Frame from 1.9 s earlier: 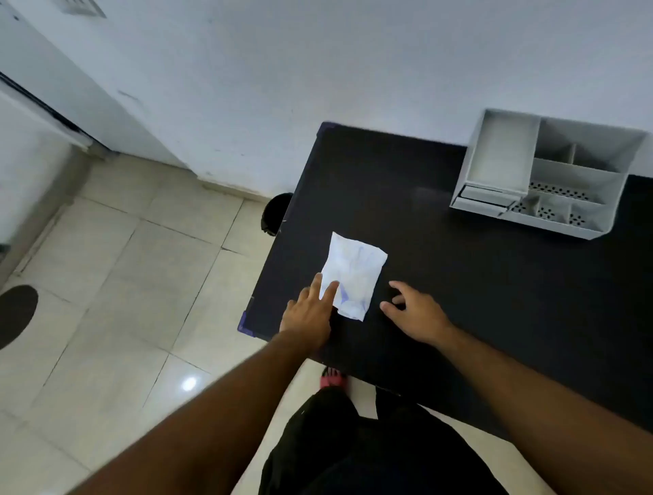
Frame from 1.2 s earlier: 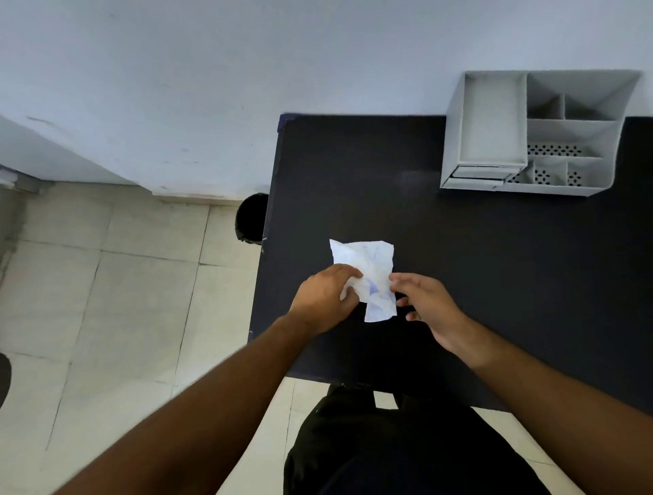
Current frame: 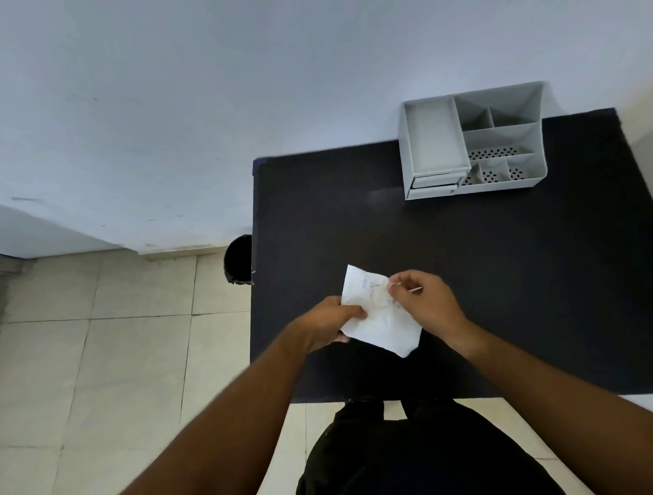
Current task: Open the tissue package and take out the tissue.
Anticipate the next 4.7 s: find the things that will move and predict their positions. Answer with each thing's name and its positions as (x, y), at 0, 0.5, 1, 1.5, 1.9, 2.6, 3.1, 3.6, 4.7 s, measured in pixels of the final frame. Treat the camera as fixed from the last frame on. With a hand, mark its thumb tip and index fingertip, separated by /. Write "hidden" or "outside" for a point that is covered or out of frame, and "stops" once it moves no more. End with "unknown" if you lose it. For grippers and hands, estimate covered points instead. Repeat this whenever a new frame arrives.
white tissue package with blue print: (381, 312) (373, 322) (364, 326) (374, 318) (372, 310) (373, 306) (383, 312) (384, 317) (370, 312)
left hand: (363, 319)/(368, 315) (367, 316)/(349, 281) (376, 333)/(342, 298) (368, 335)/(345, 297) (347, 321)/(357, 284) (382, 301)/(381, 306) (360, 295)/(361, 298) (343, 284)/(338, 294) (325, 306)/(319, 308)
right hand: (389, 290)/(388, 287) (384, 328)/(382, 298) (376, 324)/(368, 311) (398, 291)/(393, 290) (404, 299)/(400, 302) (419, 302)/(412, 303) (429, 293)/(435, 281) (415, 280)/(404, 276) (421, 314)/(409, 301)

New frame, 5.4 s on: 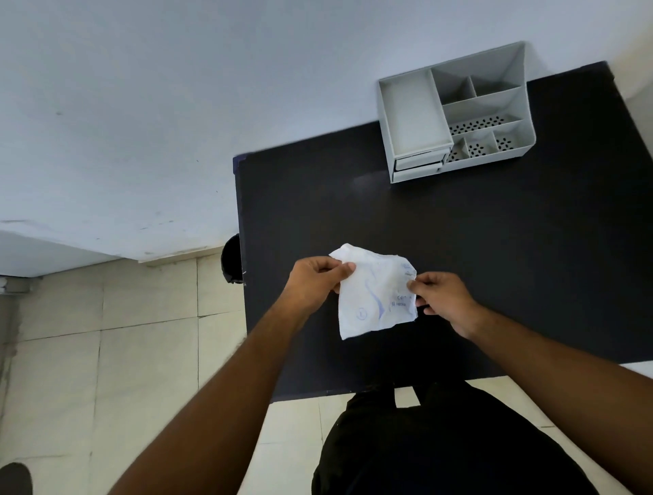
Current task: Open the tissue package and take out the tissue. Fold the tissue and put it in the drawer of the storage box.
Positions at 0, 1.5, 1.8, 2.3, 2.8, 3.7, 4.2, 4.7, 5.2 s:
white tissue package with blue print: (375, 292) (321, 288) stops
white tissue: hidden (363, 269) (360, 275) (367, 280) (374, 285) (419, 275) (431, 276) (423, 271) (419, 276)
left hand: (353, 267)/(350, 278) (336, 287)/(323, 258) (332, 292)/(326, 260) (331, 292)/(322, 264) (346, 296)/(331, 264) (360, 274)/(358, 254) (403, 253)/(398, 257) (408, 251)/(400, 252) (400, 264)/(393, 259)
right hand: (410, 283)/(408, 287) (382, 274)/(387, 253) (369, 277)/(369, 253) (385, 266)/(380, 265) (393, 279)/(383, 276) (436, 257)/(432, 257) (459, 246)/(435, 249) (432, 270)/(433, 244) (433, 251)/(426, 245)

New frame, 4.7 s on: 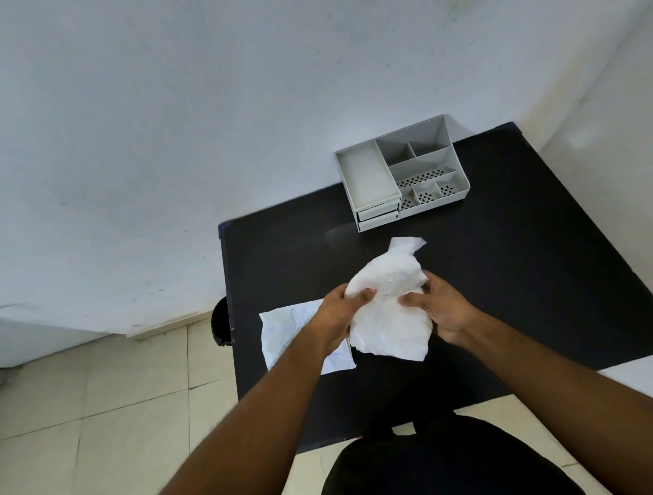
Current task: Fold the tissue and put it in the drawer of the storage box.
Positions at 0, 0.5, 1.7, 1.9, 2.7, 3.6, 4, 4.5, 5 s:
white tissue: (390, 304) (387, 308) (373, 284) (360, 299) (361, 298) (369, 305) (367, 306) (378, 304) (378, 299)
left hand: (374, 287)/(369, 289) (369, 300)/(364, 297) (348, 268)/(376, 286) (355, 291)/(364, 296) (356, 301)/(360, 296) (377, 309)/(378, 299) (374, 314)/(376, 303) (378, 319)/(367, 308) (382, 312)/(365, 304)
right hand: (397, 302)/(395, 279) (393, 285)/(388, 280) (380, 304)/(376, 292) (375, 329)/(368, 301) (371, 317)/(373, 315) (373, 301)/(381, 274) (375, 300)/(400, 295) (379, 307)/(403, 273) (385, 299)/(398, 274)

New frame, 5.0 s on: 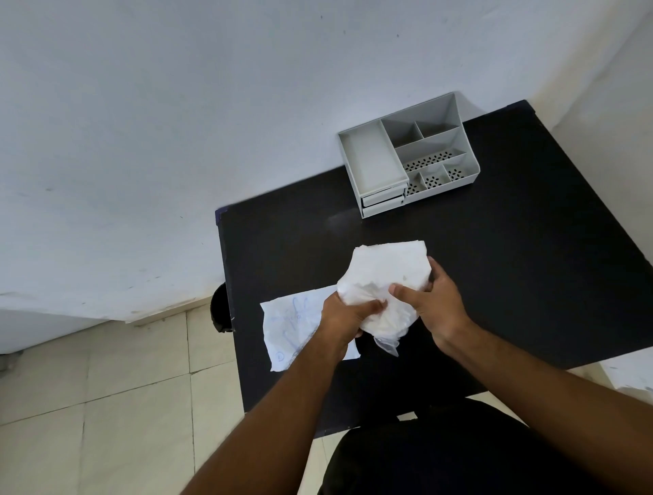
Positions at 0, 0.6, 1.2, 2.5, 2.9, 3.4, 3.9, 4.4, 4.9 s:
white tissue: (385, 290) (376, 292) (368, 299) (366, 274) (348, 253) (344, 253) (342, 271) stops
small gray plastic drawer: (384, 195) (384, 195) (384, 195) (384, 195) (387, 193) (386, 194) (395, 213) (395, 220) (394, 218)
left hand: (390, 304)/(371, 294) (379, 307)/(361, 292) (377, 309)/(362, 297) (374, 277)/(360, 272) (354, 252)/(335, 254) (350, 249)/(331, 254) (348, 268)/(330, 270) (353, 271)/(338, 271) (355, 267)/(336, 267)
right hand: (392, 290)/(406, 264) (382, 303)/(382, 281) (374, 311)/(374, 293) (404, 249)/(398, 248) (388, 195)/(388, 199) (381, 195)/(383, 200) (399, 235)/(399, 241) (401, 248)/(401, 256) (401, 245)/(402, 254)

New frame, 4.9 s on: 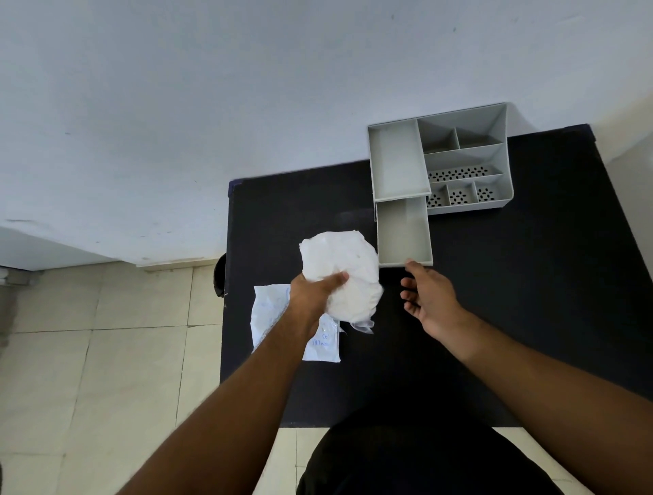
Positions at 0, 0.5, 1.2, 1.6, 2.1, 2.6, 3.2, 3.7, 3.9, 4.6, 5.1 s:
white tissue: (343, 276) (346, 270) (355, 266) (402, 247) (405, 242) (405, 235) stops
left hand: (351, 276)/(334, 270) (352, 272)/(336, 265) (358, 266)/(354, 256) (402, 247)/(379, 239) (407, 241)/(372, 221) (406, 233)/(378, 214) (400, 266)/(389, 237) (407, 269)/(395, 238) (410, 265)/(397, 236) (406, 256)/(401, 214) (403, 251)/(389, 214)
right hand: (405, 262)/(404, 272) (406, 274)/(405, 282) (405, 254)/(390, 265) (411, 253)/(422, 231) (412, 248)/(423, 223) (408, 237)/(429, 219) (415, 256)/(424, 228) (420, 263)/(423, 236) (416, 255)/(418, 224) (412, 253)/(418, 215) (416, 251)/(419, 214)

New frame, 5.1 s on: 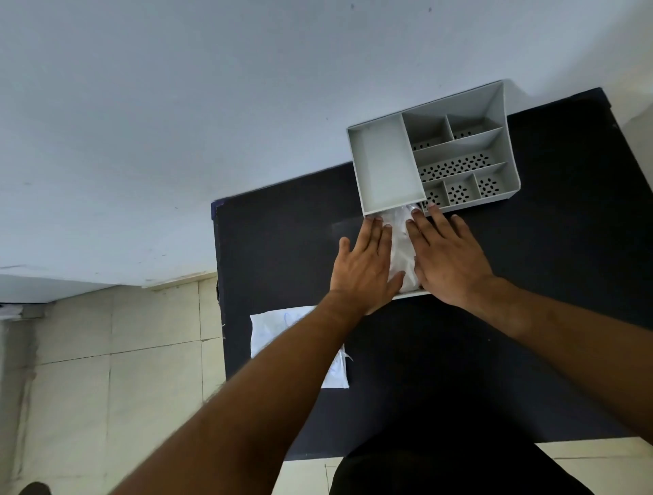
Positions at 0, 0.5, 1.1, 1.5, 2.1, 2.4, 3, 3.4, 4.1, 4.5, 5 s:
left hand: (401, 267)/(382, 226) (403, 283)/(379, 237) (422, 276)/(399, 222) (425, 288)/(390, 227) (407, 294)/(387, 225) (402, 290)/(382, 224) (404, 284)/(388, 227) (392, 292)/(380, 251) (392, 290)/(381, 251) (389, 284)/(383, 242) (395, 286)/(383, 228)
right hand: (416, 264)/(415, 222) (405, 260)/(411, 221) (409, 263)/(412, 222) (403, 263)/(411, 220) (400, 260)/(410, 215) (397, 257)/(393, 215) (402, 261)/(401, 219) stops

